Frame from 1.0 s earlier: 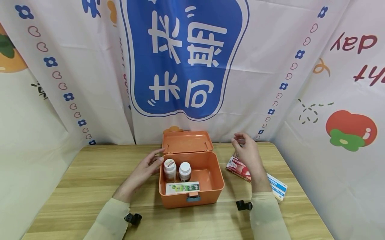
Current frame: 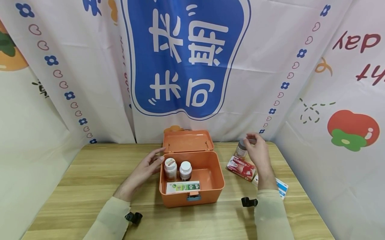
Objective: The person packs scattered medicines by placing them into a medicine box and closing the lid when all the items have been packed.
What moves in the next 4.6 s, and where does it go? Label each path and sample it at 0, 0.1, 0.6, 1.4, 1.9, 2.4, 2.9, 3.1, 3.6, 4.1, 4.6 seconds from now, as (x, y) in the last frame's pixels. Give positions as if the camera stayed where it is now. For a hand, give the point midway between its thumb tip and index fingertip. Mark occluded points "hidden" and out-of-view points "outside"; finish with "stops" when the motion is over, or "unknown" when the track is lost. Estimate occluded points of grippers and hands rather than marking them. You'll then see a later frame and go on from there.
medicine bottle with gray cap: (241, 149) (241, 149) (241, 149) (242, 147) (243, 148) (243, 147) (244, 144) (244, 142) (242, 138) (238, 136) (230, 136)
right hand: (240, 136) (241, 136) (242, 137) (239, 142) (238, 144) (239, 143) (240, 139) (239, 137) (237, 133) (233, 131) (226, 131)

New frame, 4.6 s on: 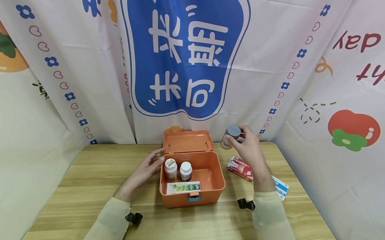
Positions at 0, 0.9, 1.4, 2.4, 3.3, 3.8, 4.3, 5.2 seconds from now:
medicine bottle with gray cap: (230, 137) (221, 140) (217, 143) (209, 150) (203, 158) (200, 162) (199, 166) (198, 169)
right hand: (226, 132) (215, 135) (211, 136) (203, 144) (196, 152) (193, 158) (192, 163) (191, 165)

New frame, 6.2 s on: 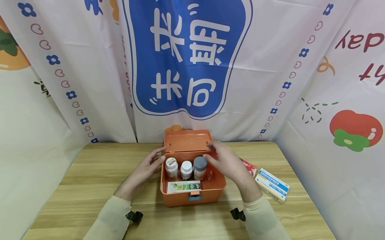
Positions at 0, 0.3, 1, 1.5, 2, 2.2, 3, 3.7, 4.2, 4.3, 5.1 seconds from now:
red and white medicine carton: (248, 167) (248, 167) (248, 167) (248, 167) (248, 167) (248, 167) (248, 167) (248, 167) (239, 168) stops
right hand: (200, 151) (205, 147) (216, 143) (221, 143) (225, 144) (226, 145) (228, 150) (229, 155) (228, 162) stops

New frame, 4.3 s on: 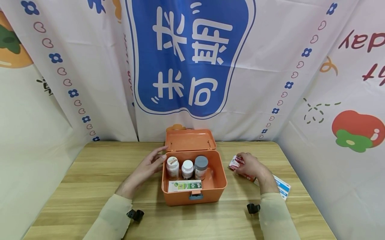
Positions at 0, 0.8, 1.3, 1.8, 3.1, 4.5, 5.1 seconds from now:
red and white medicine carton: (242, 167) (241, 166) (239, 162) (236, 157) (229, 146) (217, 143) (210, 147)
right hand: (229, 163) (230, 160) (228, 156) (227, 152) (220, 145) (205, 144) (198, 148)

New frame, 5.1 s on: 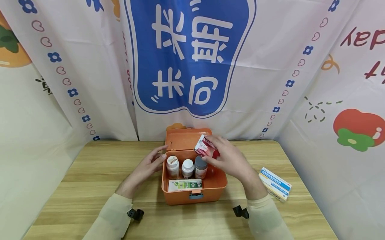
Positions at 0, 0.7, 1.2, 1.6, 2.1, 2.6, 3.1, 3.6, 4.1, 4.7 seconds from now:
red and white medicine carton: (208, 148) (200, 157) (194, 164) (190, 169) (187, 175) (184, 179) (183, 182) (183, 184) stops
right hand: (198, 147) (191, 157) (185, 163) (181, 169) (176, 177) (174, 181) (174, 184) (172, 187) (170, 188) (168, 189)

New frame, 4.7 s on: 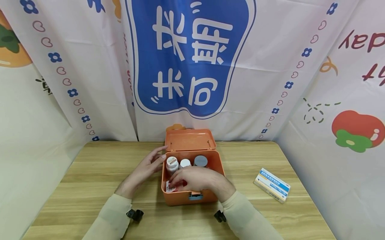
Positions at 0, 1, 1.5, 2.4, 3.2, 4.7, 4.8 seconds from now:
right hand: (168, 189) (170, 178) (177, 172) (194, 160) (206, 154) (228, 148) (230, 149)

